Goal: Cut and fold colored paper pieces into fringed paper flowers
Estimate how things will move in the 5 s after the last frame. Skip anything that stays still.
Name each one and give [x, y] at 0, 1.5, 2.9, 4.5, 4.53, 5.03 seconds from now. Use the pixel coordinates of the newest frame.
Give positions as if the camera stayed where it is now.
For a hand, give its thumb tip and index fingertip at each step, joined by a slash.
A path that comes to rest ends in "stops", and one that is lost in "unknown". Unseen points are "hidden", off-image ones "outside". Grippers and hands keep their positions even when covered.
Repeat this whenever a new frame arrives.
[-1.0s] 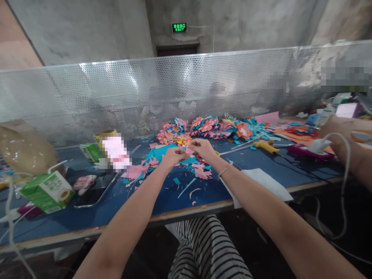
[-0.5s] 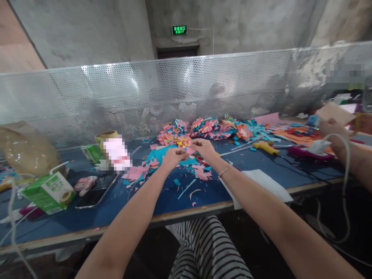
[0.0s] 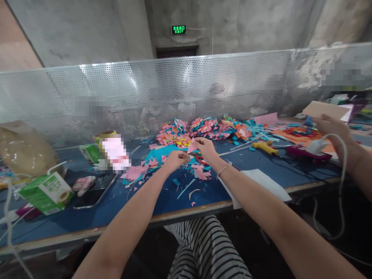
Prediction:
pink paper piece: [192, 146] [189, 151] [182, 151] [175, 145] [175, 145] [169, 143]
scissors with red and yellow handles: [213, 153] [213, 153] [213, 153] [194, 152] [194, 152] [196, 147]
left hand: [191, 159]/[189, 158] [188, 152]/[184, 158] [182, 147]/[182, 147] [178, 147]/[173, 147] [177, 147]/[173, 146] [173, 143]/[171, 143]
right hand: [191, 142]/[192, 144] [190, 143]/[191, 148] [185, 152]/[186, 152] [198, 158]/[202, 155] [199, 158]/[203, 155] [193, 150]/[200, 149]

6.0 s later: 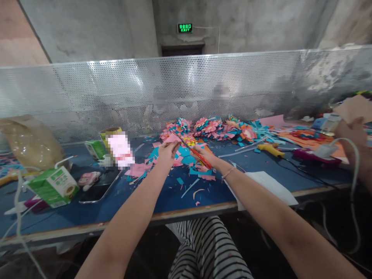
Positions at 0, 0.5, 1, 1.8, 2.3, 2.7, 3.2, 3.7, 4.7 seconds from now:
pink paper piece: [173, 139] [172, 140] [172, 140] [172, 140] [178, 142] [188, 147] [190, 149] [189, 147] [188, 146]
left hand: [178, 141]/[174, 142] [178, 140]/[175, 141] [177, 140]/[174, 140] [177, 141]/[174, 140] [182, 143]/[179, 145] [191, 149]/[186, 149] [192, 146]/[189, 148] [189, 150]/[188, 147] [188, 149]/[185, 145]
right hand: [189, 155]/[194, 155] [189, 155]/[195, 155] [190, 154]/[195, 156] [189, 154]/[197, 154] [201, 152]/[203, 150] [192, 147]/[192, 149] [191, 149]/[194, 151] [194, 147]/[195, 145] [193, 147]/[193, 144]

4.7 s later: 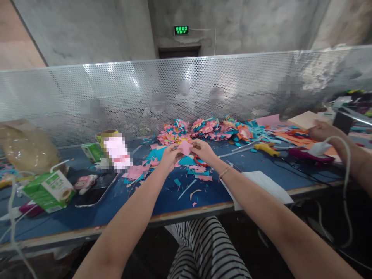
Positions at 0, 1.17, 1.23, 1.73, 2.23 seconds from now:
pink paper piece: [185, 147] [180, 148] [180, 148] [175, 145] [171, 143]
scissors with red and yellow handles: hidden [198, 154] [198, 154] [198, 156] [190, 149]
right hand: [190, 149]/[190, 145] [202, 155]/[203, 150] [203, 156]/[204, 152] [196, 158]/[202, 154] [185, 152]/[189, 154]

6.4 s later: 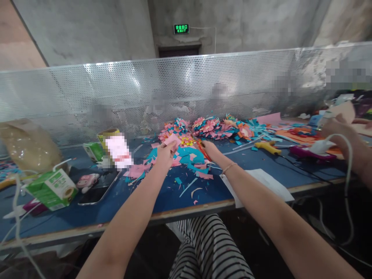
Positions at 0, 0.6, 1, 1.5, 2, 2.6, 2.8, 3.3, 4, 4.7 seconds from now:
pink paper piece: [172, 140] [182, 146] [185, 148] stops
scissors with red and yellow handles: [203, 149] [216, 152] stops
left hand: [177, 141]/[173, 140] [184, 148]/[180, 145] [184, 151]/[183, 148] [185, 148]/[184, 147] [186, 149]/[182, 146] [186, 150]/[182, 147] [186, 150]/[182, 147] [190, 152]/[186, 148] [187, 147]/[185, 149] [187, 147]/[185, 150]
right hand: [195, 146]/[199, 149] [191, 146]/[189, 145] [190, 149]/[188, 146] [188, 148]/[189, 148] [189, 147]/[190, 146] [189, 147]/[191, 146] [190, 148]/[191, 145] [189, 148]/[189, 150] [191, 145]/[193, 147] [189, 146]/[191, 150]

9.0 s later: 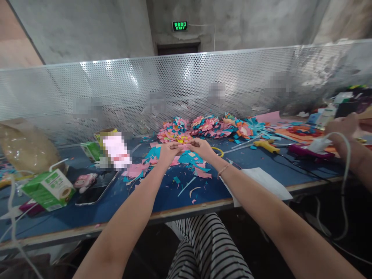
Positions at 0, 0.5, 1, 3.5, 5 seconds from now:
pink paper piece: [184, 147] [184, 148] [185, 148] [173, 142] [174, 143]
scissors with red and yellow handles: [214, 151] [214, 151] [214, 151] hidden [196, 151]
left hand: [185, 147]/[181, 145] [188, 148]/[185, 147] [184, 147]/[182, 148] [177, 139]/[176, 142] [177, 140]/[178, 142]

